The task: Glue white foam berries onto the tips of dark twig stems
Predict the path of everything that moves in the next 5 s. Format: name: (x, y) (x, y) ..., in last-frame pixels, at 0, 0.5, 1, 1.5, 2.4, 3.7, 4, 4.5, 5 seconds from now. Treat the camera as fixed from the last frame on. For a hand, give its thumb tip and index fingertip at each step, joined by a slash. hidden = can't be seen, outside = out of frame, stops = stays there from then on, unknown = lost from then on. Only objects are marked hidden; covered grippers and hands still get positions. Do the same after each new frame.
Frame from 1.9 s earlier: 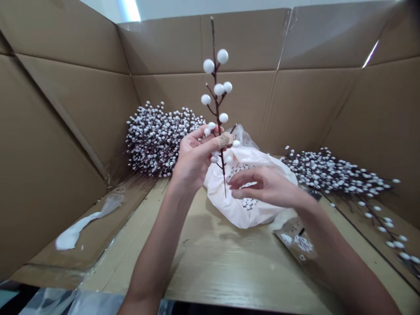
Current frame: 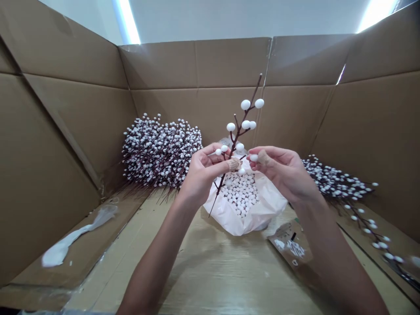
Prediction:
dark twig with white berries: (237, 136) (246, 141) (246, 144) (244, 147) (241, 148) (208, 160) stops
white foam berry: (254, 157) (263, 153) (259, 156) (254, 159) (248, 160) hidden hidden hidden hidden
left hand: (242, 164)/(231, 158) (254, 168)/(238, 160) (254, 169)/(241, 161) (254, 169)/(238, 160) (252, 168)/(235, 161) (204, 141)/(197, 128) (206, 143)/(195, 132) (214, 142)/(206, 133) (214, 144)/(210, 135)
right hand: (256, 159)/(252, 154) (265, 148)/(262, 153) (262, 151)/(258, 153) (258, 156)/(254, 156) (249, 159)/(249, 156) (217, 204)/(221, 210) (217, 203)/(221, 210) (221, 206)/(217, 206) (245, 207)/(243, 208)

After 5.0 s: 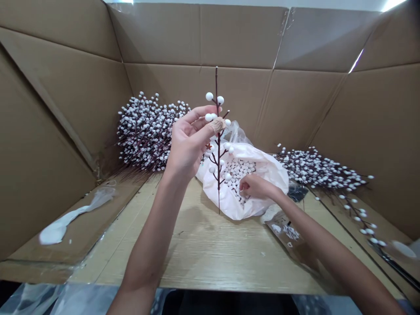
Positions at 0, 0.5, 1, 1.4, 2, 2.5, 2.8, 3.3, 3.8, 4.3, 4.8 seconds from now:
dark twig with white berries: (219, 143) (221, 150) (225, 155) (237, 161) (248, 163) (245, 159) (243, 160) (241, 160) (243, 165) (238, 176) (232, 176)
white foam berry: hidden hidden (246, 160) (276, 134) (274, 135) (264, 139) (261, 140) (258, 141) (259, 140) (250, 147) (245, 151)
left hand: (224, 124)/(220, 113) (229, 130)/(227, 120) (237, 134)/(236, 123) (249, 142)/(245, 132) (261, 148)/(255, 138) (262, 149)/(253, 141) (259, 149)/(252, 142) (258, 147)/(250, 141) (261, 148)/(249, 135) (245, 135)/(239, 127) (245, 137)/(234, 120)
right hand: (243, 194)/(242, 194) (238, 192)/(238, 192) (248, 159)/(244, 161) (282, 133)/(275, 126) (283, 126)/(272, 135) (270, 132)/(263, 136) (264, 135)/(260, 138) (259, 138)/(258, 138) (262, 135)/(258, 136) (251, 143)/(249, 143) (245, 147)/(244, 148)

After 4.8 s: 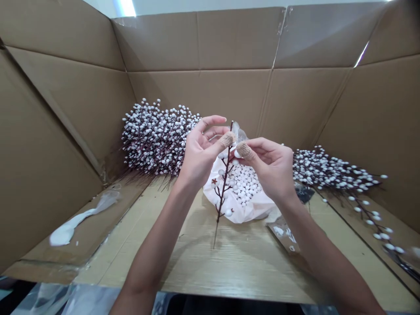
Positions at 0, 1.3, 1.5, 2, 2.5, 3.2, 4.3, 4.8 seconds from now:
dark twig with white berries: (225, 179) (215, 178) (219, 179) (225, 178) (219, 182) (214, 186) (161, 155) (171, 111)
white foam berry: hidden (260, 142) (263, 136) (260, 138) (255, 140) (248, 141) hidden hidden
left hand: (237, 139)/(226, 123) (240, 146)/(227, 132) (245, 149)/(228, 134) (252, 151)/(229, 138) (249, 151)/(222, 139) (246, 149)/(213, 137) (109, 118)/(107, 114) (56, 120)/(51, 116)
right hand: (237, 149)/(237, 150) (263, 140)/(253, 136) (268, 134)/(259, 132) (266, 135)/(259, 134) (257, 141)/(255, 139) (250, 143)/(247, 139) (177, 196)/(183, 199) (170, 121)/(169, 123)

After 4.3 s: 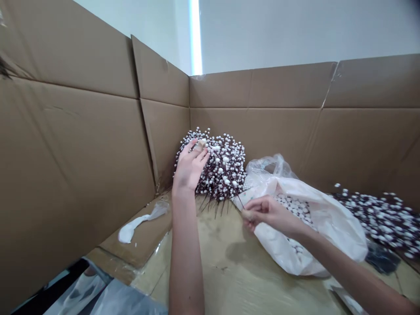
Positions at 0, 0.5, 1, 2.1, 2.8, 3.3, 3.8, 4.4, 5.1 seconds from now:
dark twig with white berries: (226, 176) (227, 137) (236, 152) (238, 154) (237, 136) (191, 129) (187, 136) (183, 144) hidden
left hand: (201, 144)/(197, 140) (175, 143)/(171, 140) (178, 140)/(176, 142) (180, 141)/(177, 142) (167, 144)/(165, 145) (133, 154)/(133, 155) (127, 156)/(127, 158) (125, 157)/(125, 159) (185, 136)/(187, 137)
right hand: (241, 217)/(242, 222) (224, 145)/(223, 147) (231, 154)/(229, 155) (232, 157)/(231, 159) (229, 151)/(230, 154) (181, 132)/(182, 134) unknown

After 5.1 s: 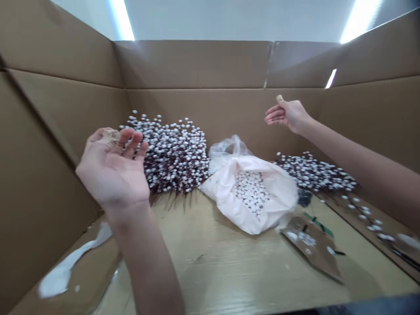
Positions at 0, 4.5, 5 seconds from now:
right hand: (278, 96)/(268, 115) (300, 165)/(291, 163) (299, 164)/(293, 164)

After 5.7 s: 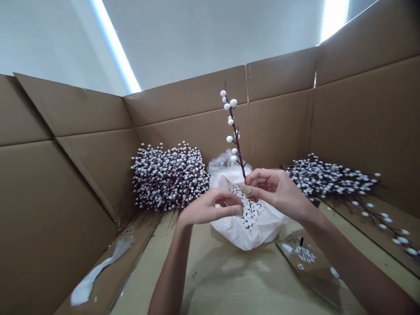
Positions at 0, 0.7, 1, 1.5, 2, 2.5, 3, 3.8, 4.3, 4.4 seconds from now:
dark twig with white berries: (236, 144) (239, 152) (239, 153) (235, 156) (232, 157) (234, 158) (234, 159) stops
left hand: (246, 211)/(245, 214) (244, 208)/(234, 203) (247, 205)/(241, 198) (247, 203)/(244, 201) (248, 206)/(244, 204) (248, 208)/(243, 204) (250, 209)/(241, 206) stops
right hand: (240, 195)/(245, 190) (236, 190)/(239, 191) (235, 189)/(239, 192) (234, 193)/(237, 195) (233, 195)/(238, 198) (234, 197)/(238, 198) (235, 200)/(236, 191) (235, 204)/(240, 207) (233, 204)/(238, 207) (233, 204)/(237, 207)

